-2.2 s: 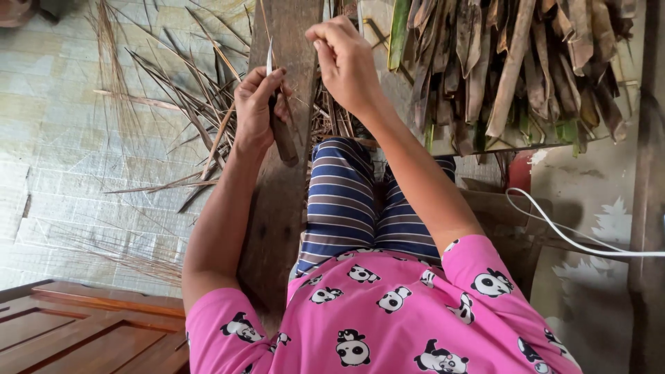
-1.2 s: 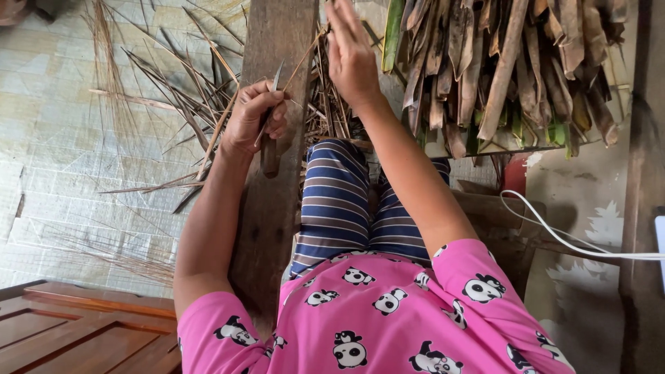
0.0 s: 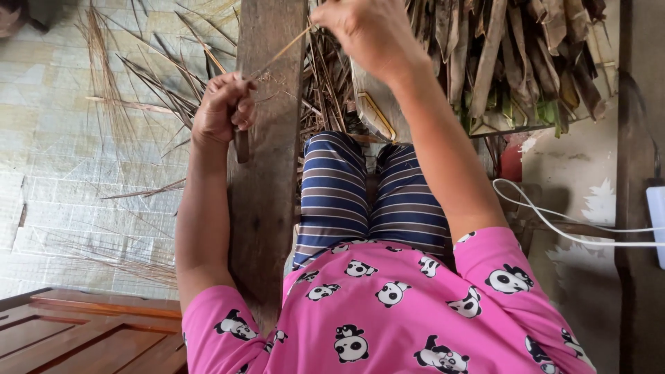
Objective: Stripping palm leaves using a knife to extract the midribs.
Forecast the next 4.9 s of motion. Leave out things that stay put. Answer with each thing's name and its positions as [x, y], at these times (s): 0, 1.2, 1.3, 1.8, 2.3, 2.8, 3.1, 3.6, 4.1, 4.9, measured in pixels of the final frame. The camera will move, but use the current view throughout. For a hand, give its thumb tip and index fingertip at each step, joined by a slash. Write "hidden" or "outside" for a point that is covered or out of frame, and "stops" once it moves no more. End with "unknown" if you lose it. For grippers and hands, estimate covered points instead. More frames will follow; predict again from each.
small knife with wooden handle: [241, 119] [262, 104] [250, 99] [213, 104] [248, 107] [242, 113] [256, 110] [254, 113] [219, 111] [224, 107]
thin tan palm midrib: [293, 43] [433, 49] [435, 49] [452, 66] [440, 74] [445, 82] [446, 81] [442, 86] [447, 87] [444, 91]
left hand: [242, 82]/[252, 84] [252, 63]/[257, 44] [243, 62]/[246, 44] [198, 59]/[201, 45] [241, 68]/[245, 51] [230, 64]/[234, 48] [252, 68]/[258, 51] [243, 62]/[255, 51] [200, 61]/[206, 55] [213, 59]/[218, 58]
right hand: [321, 9]/[318, 23] [305, 46]/[305, 55] [308, 47]/[308, 58] [327, 44]/[321, 50] [310, 58]/[305, 65] [329, 48]/[322, 54] [319, 55]/[313, 59] [323, 50]/[318, 55] [325, 58]/[323, 64] [322, 64]/[318, 71]

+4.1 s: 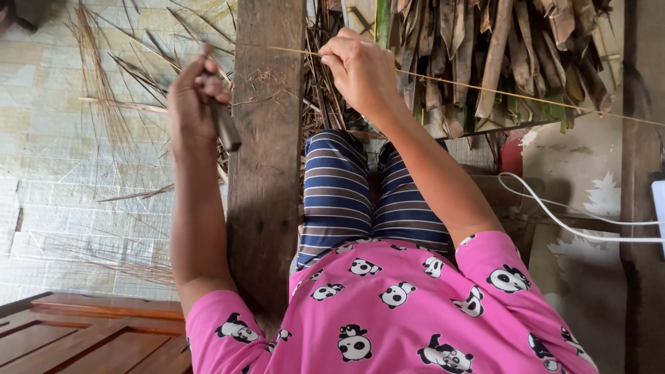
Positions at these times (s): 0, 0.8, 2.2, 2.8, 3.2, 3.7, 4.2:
small knife with wooden handle: [218, 106] [223, 102] [252, 106] [266, 107] [209, 96] [255, 106] [259, 115]
left hand: [199, 55]/[205, 48] [212, 52]/[217, 52] [247, 57]/[255, 51] [261, 63]/[272, 53] [195, 53]/[203, 39] [250, 56]/[260, 48] [254, 61]/[267, 56]
right hand: [327, 52]/[325, 58] [324, 58]/[320, 66] [322, 63]/[315, 65] [325, 62]/[318, 65] [339, 61]/[331, 66] [321, 63]/[315, 64] [328, 57]/[321, 59]

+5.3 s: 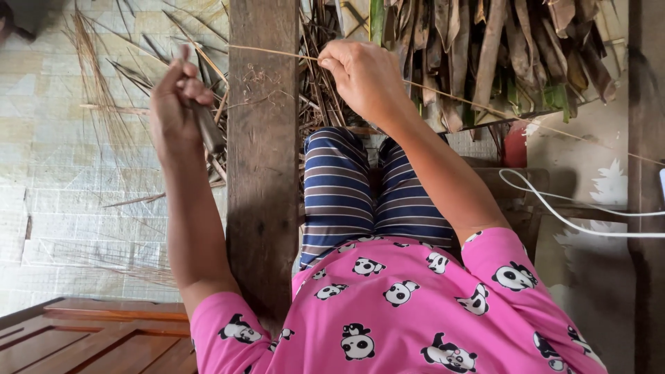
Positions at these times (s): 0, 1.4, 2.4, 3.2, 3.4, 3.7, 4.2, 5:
small knife with wooden handle: [202, 112] [182, 82] [15, 259] [160, 311] [172, 313] [181, 308] [193, 304] [197, 295]
small clump of fibre shavings: [256, 76] [256, 76] [256, 76] [256, 76] [251, 63] [264, 29] hidden hidden
left hand: [180, 54]/[188, 46] [208, 67]/[204, 61] [5, 242]/[19, 242] [176, 297]/[156, 300] [172, 302]/[170, 310] [174, 307]/[173, 314] [178, 306]/[177, 311] [199, 289]/[200, 293]
right hand: [324, 57]/[323, 61] [320, 79]/[327, 86] [338, 3]/[346, 24] [242, 185]/[216, 150] [226, 127]/[216, 86] [228, 82]/[227, 40] [272, 15]/outside [251, 77]/[249, 39]

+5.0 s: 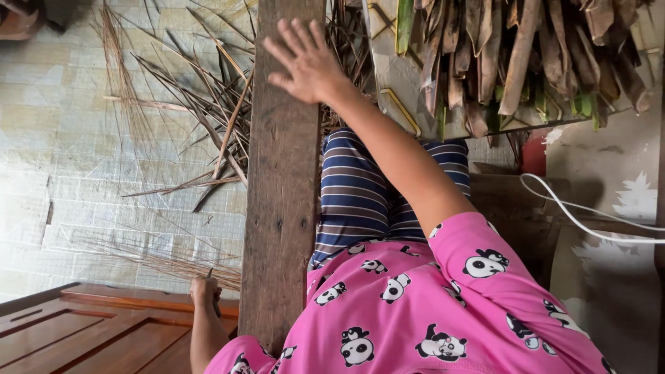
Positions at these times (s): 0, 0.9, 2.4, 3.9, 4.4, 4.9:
small knife with wooden handle: [211, 291] [188, 131] [220, 95] [221, 95] [221, 95] [235, 104]
long dried brown palm leaf: hidden hidden hidden outside outside [183, 18]
left hand: [213, 285]/[214, 288] [195, 127]/[200, 131] [225, 90]/[227, 103] [227, 90]/[227, 104] [226, 90]/[224, 106] [247, 91]/[251, 98]
right hand: [269, 78]/[268, 41] [294, 38]/[293, 39] [599, 32]/[598, 25] outside [545, 52]/[587, 22] [315, 87]/[318, 75]

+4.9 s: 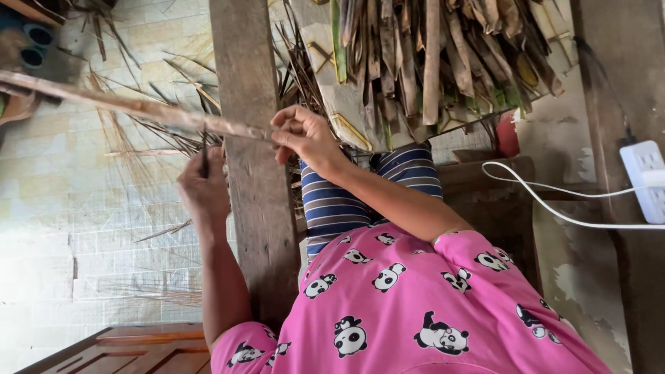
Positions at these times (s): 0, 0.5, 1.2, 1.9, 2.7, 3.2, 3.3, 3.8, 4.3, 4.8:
small knife with wooden handle: [205, 164] [238, 196] [249, 204] [252, 210] [249, 186] [242, 170] [244, 168] [269, 188] [277, 188] [277, 182]
long dried brown palm leaf: [140, 108] [179, 145] [180, 135] [189, 129] [162, 115] [144, 111] [144, 112] [177, 112] [182, 110] [186, 113]
left hand: [213, 150]/[218, 155] [238, 167]/[240, 177] [249, 175]/[251, 182] [257, 182]/[259, 187] [257, 160]/[258, 169] [251, 146]/[253, 156] [252, 144]/[255, 154] [262, 159]/[269, 163] [271, 165]/[280, 157] [273, 158]/[279, 146]
right hand: [271, 135]/[272, 124] [266, 168]/[262, 159] [268, 181]/[262, 175] [273, 172]/[259, 162] [278, 176]/[287, 177] [276, 151]/[281, 157] [276, 146]/[280, 153] [283, 128]/[287, 130] [283, 135]/[284, 130] [284, 142]/[285, 140]

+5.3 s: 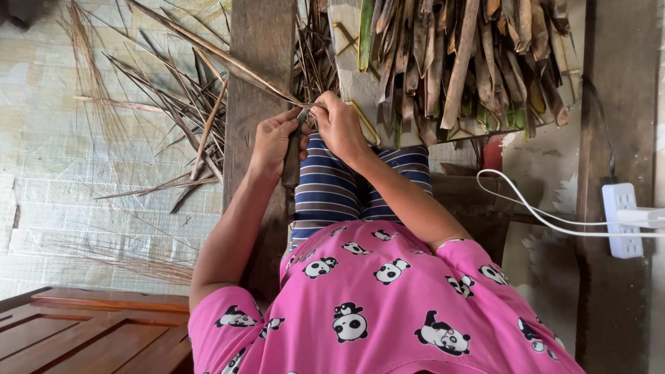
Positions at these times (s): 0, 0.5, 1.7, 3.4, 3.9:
small knife with wooden handle: [294, 145] [269, 120] [271, 125] hidden hidden
long dried brown palm leaf: [218, 54] [207, 60] [206, 51] [206, 98] [206, 125]
left hand: [295, 120]/[300, 111] [265, 99]/[273, 103] [269, 103]/[273, 94] unknown
right hand: [312, 110]/[315, 108] [316, 121]/[314, 112] [308, 115]/[310, 110] [387, 172]/[388, 177] [396, 185]/[399, 190]

